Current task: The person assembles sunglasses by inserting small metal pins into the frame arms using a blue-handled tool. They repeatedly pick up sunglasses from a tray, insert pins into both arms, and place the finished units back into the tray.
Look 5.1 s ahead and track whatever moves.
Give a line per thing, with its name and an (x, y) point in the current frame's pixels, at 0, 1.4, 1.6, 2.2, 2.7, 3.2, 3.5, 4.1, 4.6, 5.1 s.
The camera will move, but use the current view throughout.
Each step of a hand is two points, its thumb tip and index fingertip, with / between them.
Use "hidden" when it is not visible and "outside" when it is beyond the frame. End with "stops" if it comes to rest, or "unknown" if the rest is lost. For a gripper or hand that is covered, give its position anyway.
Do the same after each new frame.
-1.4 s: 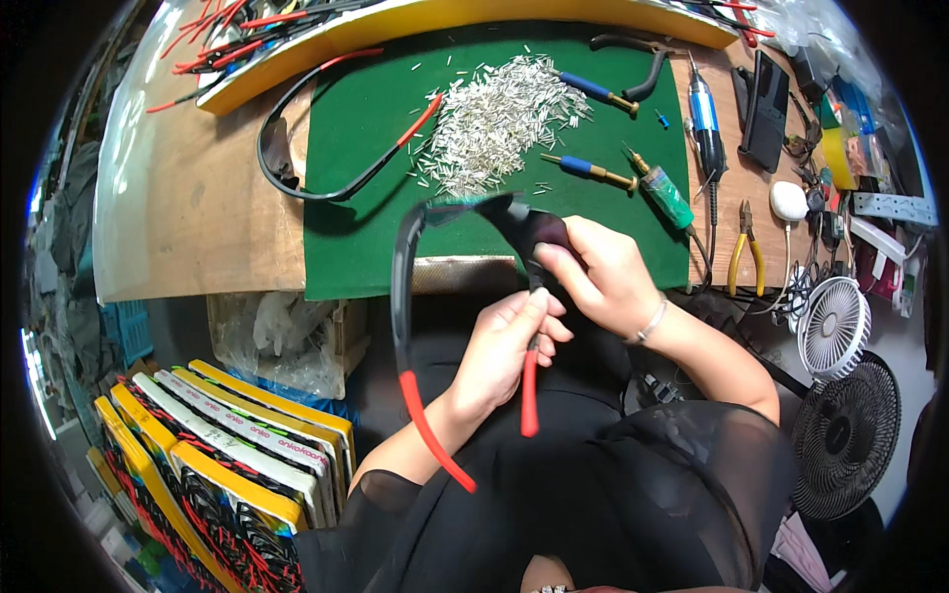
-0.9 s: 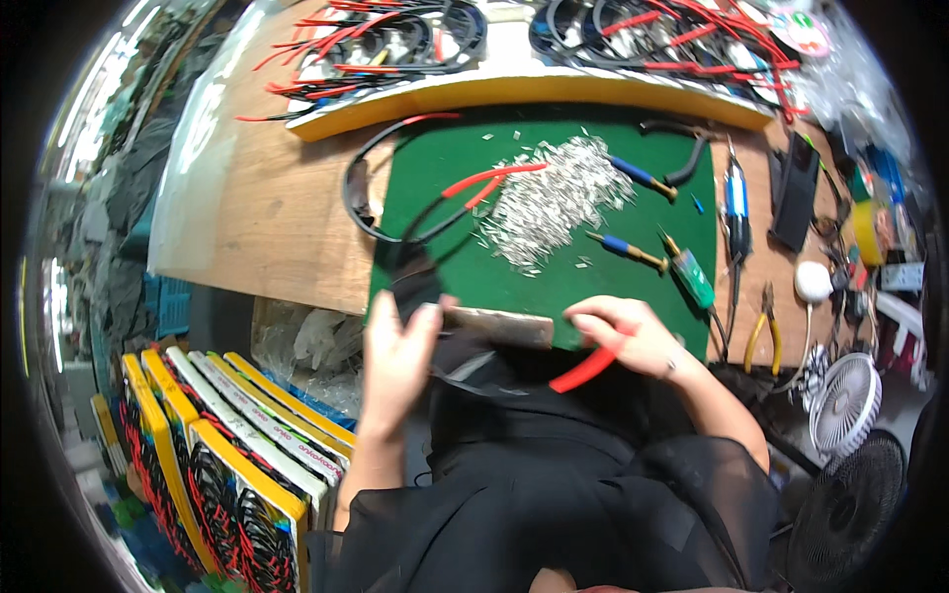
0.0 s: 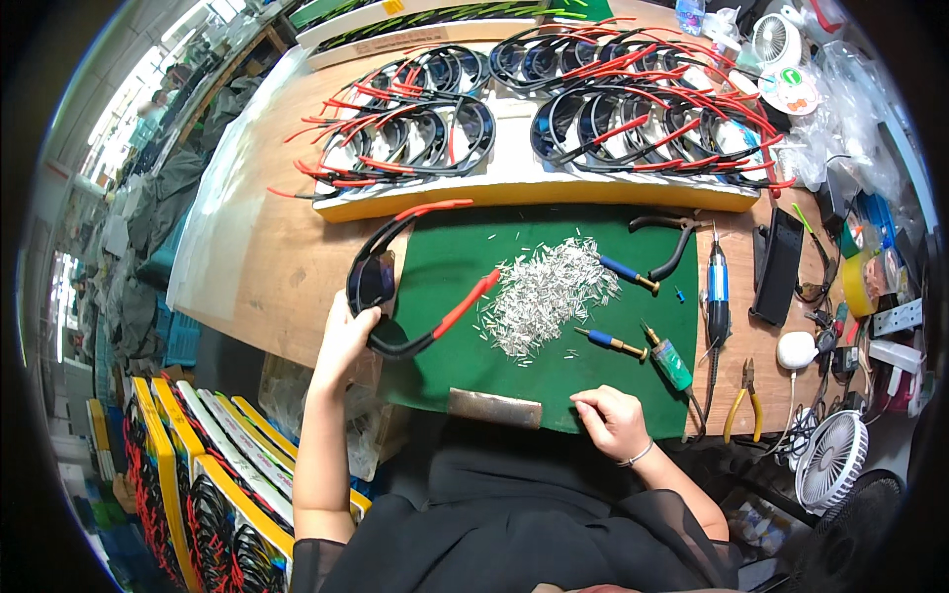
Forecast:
black sunglasses with red tips: (371, 285) (511, 100) (514, 108) (516, 114) (517, 112) (507, 116) stops
black sunglasses with red tips: (363, 276) (505, 98) (508, 105) (510, 110) (512, 107) (498, 119) stops
black sunglasses with red tips: (474, 70) (474, 70) (474, 70) (474, 70) (474, 70) (474, 70) (466, 65) (397, 10) (382, 312) (421, 353)
black sunglasses with red tips: (482, 73) (482, 73) (482, 73) (482, 73) (482, 73) (482, 73) (475, 70) (401, 26) (396, 305) (384, 295)
left hand: (377, 310)/(372, 288) (505, 110)/(487, 105) (504, 114)/(486, 113) (499, 119)/(488, 113) (496, 111)/(488, 109) (487, 86)/(466, 88) (472, 87)/(459, 81) (388, 30)/(383, 26) (346, 346)/(346, 334) (367, 354)/(372, 351)

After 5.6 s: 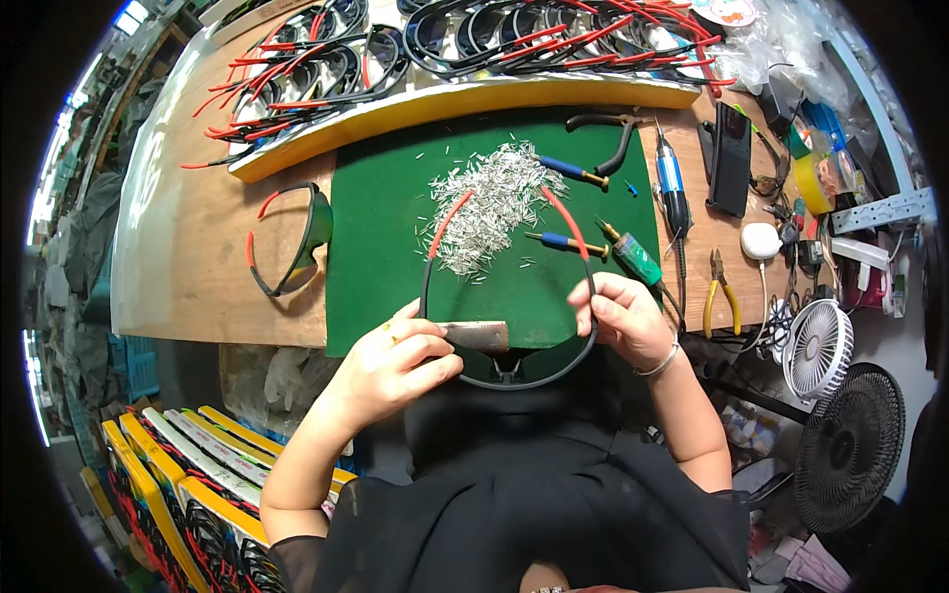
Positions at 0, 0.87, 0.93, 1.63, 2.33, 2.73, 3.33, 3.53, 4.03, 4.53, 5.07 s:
black sunglasses with red tips: (507, 372) (519, 392) (517, 391) (488, 344) (462, 313) (336, 330) (232, 293) stops
black sunglasses with red tips: (311, 240) (311, 240) (311, 240) (311, 240) (311, 240) (311, 240) (311, 240) (311, 240) (408, 354) (495, 405) (499, 391)
left hand: (439, 368)/(452, 363) (522, 342)/(535, 327) (523, 344)/(537, 330) (488, 324)/(514, 332) (455, 287)/(466, 286) (318, 308)/(319, 292) (192, 296)/(211, 305) (227, 302)/(208, 306) (371, 355)/(362, 341) (453, 391)/(449, 371) (513, 329)/(526, 316)
right hand: (593, 298)/(573, 298) (548, 312)/(546, 289) (534, 320)/(530, 301) (549, 322)/(547, 265) (537, 400)/(529, 389) (540, 337)/(535, 321) (541, 308)/(539, 303) (540, 307)/(538, 302) (556, 289)/(545, 284) (605, 345)/(595, 346) (575, 422)/(554, 396)

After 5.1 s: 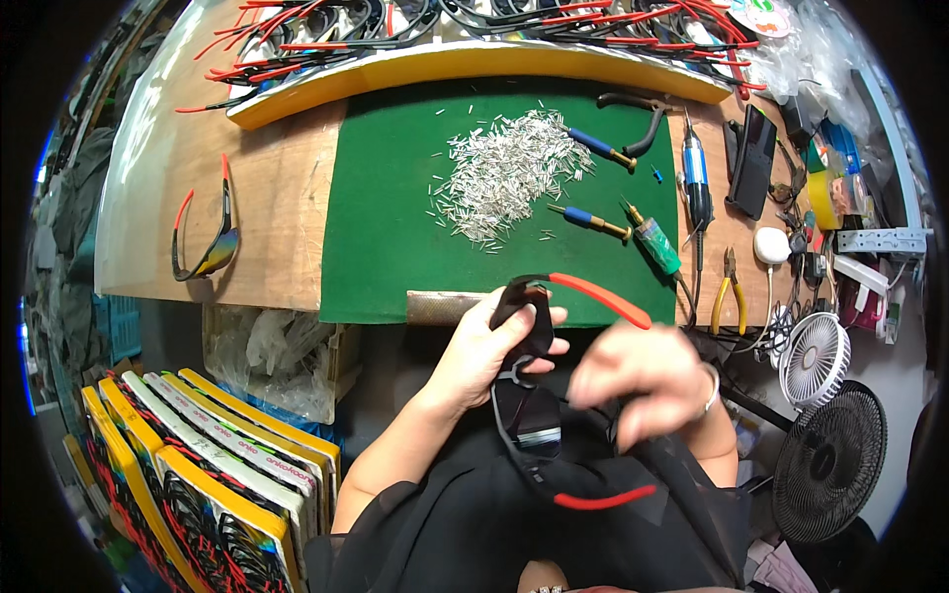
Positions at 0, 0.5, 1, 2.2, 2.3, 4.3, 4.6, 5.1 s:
black sunglasses with red tips: (516, 371) (536, 386) (499, 393) (500, 379) (500, 379) (469, 291) stops
blue-handled brass screwdriver: (589, 219) (589, 219) (574, 212) (555, 314) (555, 313) (567, 319) stops
left hand: (534, 305)/(545, 292) (559, 330)/(570, 327) (521, 322)/(548, 342) (532, 323)/(559, 349) (531, 323)/(559, 349) (524, 329)/(538, 348) (525, 325)/(538, 350) (531, 324)/(537, 352)
right hand: (604, 410)/(587, 381) (572, 275)/(572, 264) (582, 227)/(589, 216) (565, 346)/(576, 326) (565, 342)/(575, 326) (564, 328)/(556, 315) (566, 328)/(564, 315) (574, 330)/(575, 316)

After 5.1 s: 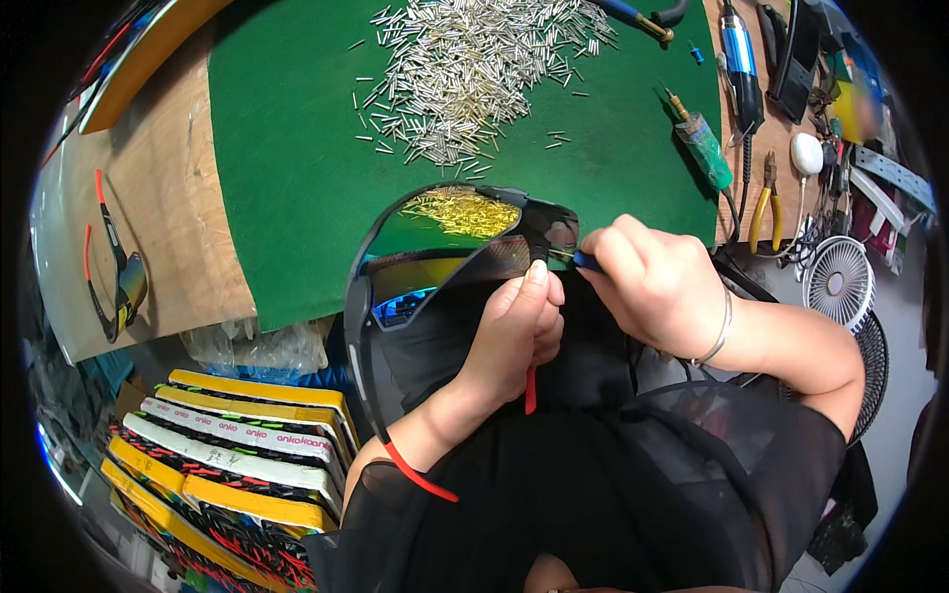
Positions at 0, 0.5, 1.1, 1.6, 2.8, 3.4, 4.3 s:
black sunglasses with red tips: (130, 288) (130, 288) (130, 288) (130, 288) (135, 342) hidden hidden
black sunglasses with red tips: (445, 249) (462, 274) (455, 186) (467, 204) (112, 346) hidden hidden
blue-handled brass screwdriver: (590, 262) (593, 267) (666, 204) hidden (613, 222) (612, 202) (624, 201)
left hand: (538, 263)/(551, 300) (548, 266)/(551, 315) (563, 283)/(579, 314) (437, 265)/(400, 223) (114, 340)/(107, 329) unknown
right hand: (600, 272)/(602, 255) (593, 277)/(599, 262) (614, 261)/(624, 209) (509, 296)/(499, 280) (589, 232)/(592, 215) (600, 206)/(606, 182) (596, 194)/(599, 164)

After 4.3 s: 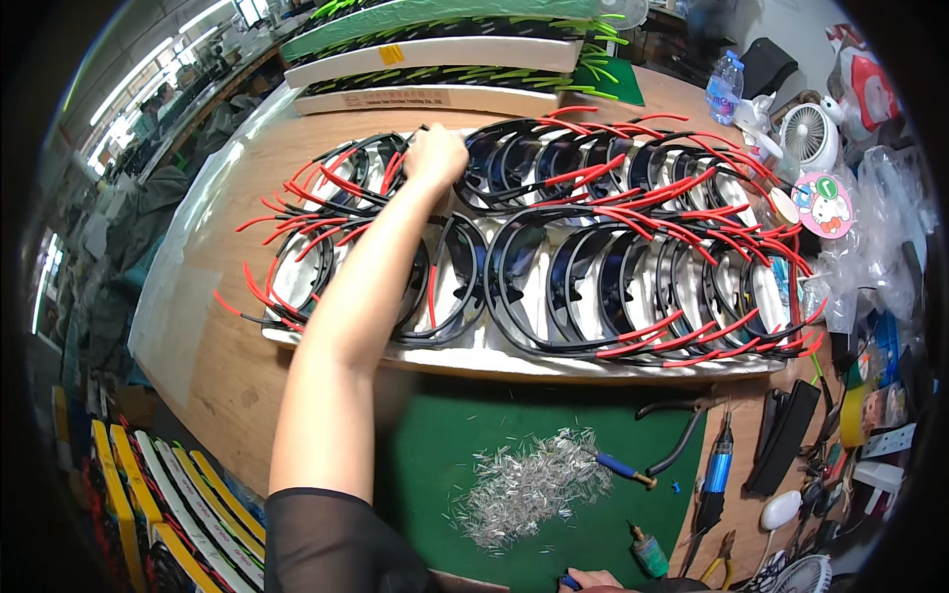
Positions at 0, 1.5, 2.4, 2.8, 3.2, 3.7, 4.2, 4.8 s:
black sunglasses with red tips: (474, 169) (437, 204) hidden hidden hidden hidden hidden hidden
black sunglasses with red tips: (470, 160) (448, 202) hidden hidden hidden hidden hidden hidden
black sunglasses with red tips: hidden (337, 451) outside outside outside outside outside (533, 572)
blue-handled brass screwdriver: (571, 581) (572, 568) outside outside outside outside outside outside
left hand: (463, 141)/(444, 141) (289, 479)/(289, 469) outside outside outside/(505, 574) outside outside outside
right hand: (560, 572)/(562, 563) (572, 568)/(574, 564) outside outside outside outside outside outside

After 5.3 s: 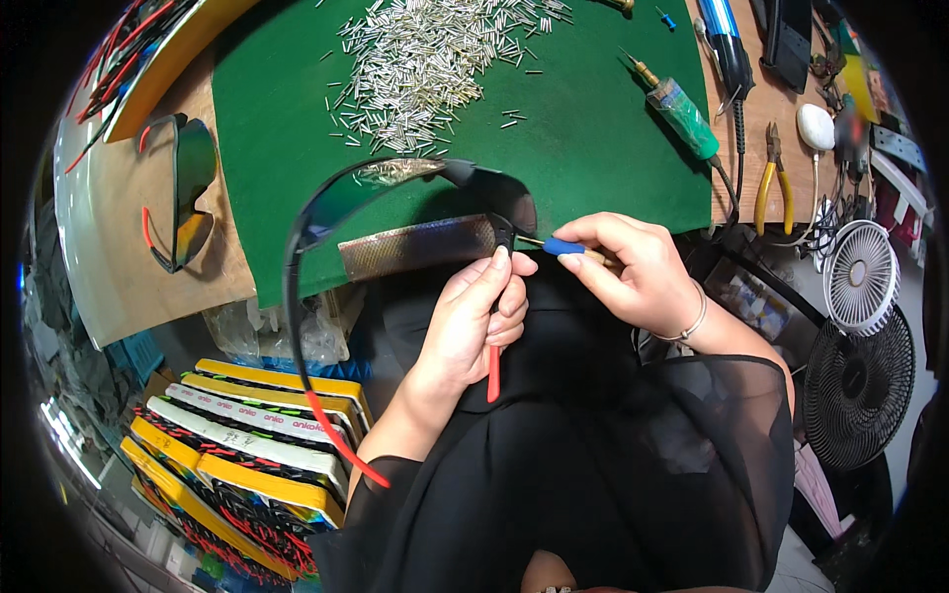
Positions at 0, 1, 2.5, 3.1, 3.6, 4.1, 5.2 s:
black sunglasses with red tips: (408, 193) (411, 208) (431, 211) (437, 201) (442, 193) hidden hidden
right hand: (574, 259)/(568, 241) (562, 248)/(578, 244) (564, 253)/(590, 226) (579, 230)/(604, 234) (575, 234)/(592, 227) (577, 248)/(598, 235) (574, 238)/(599, 232)

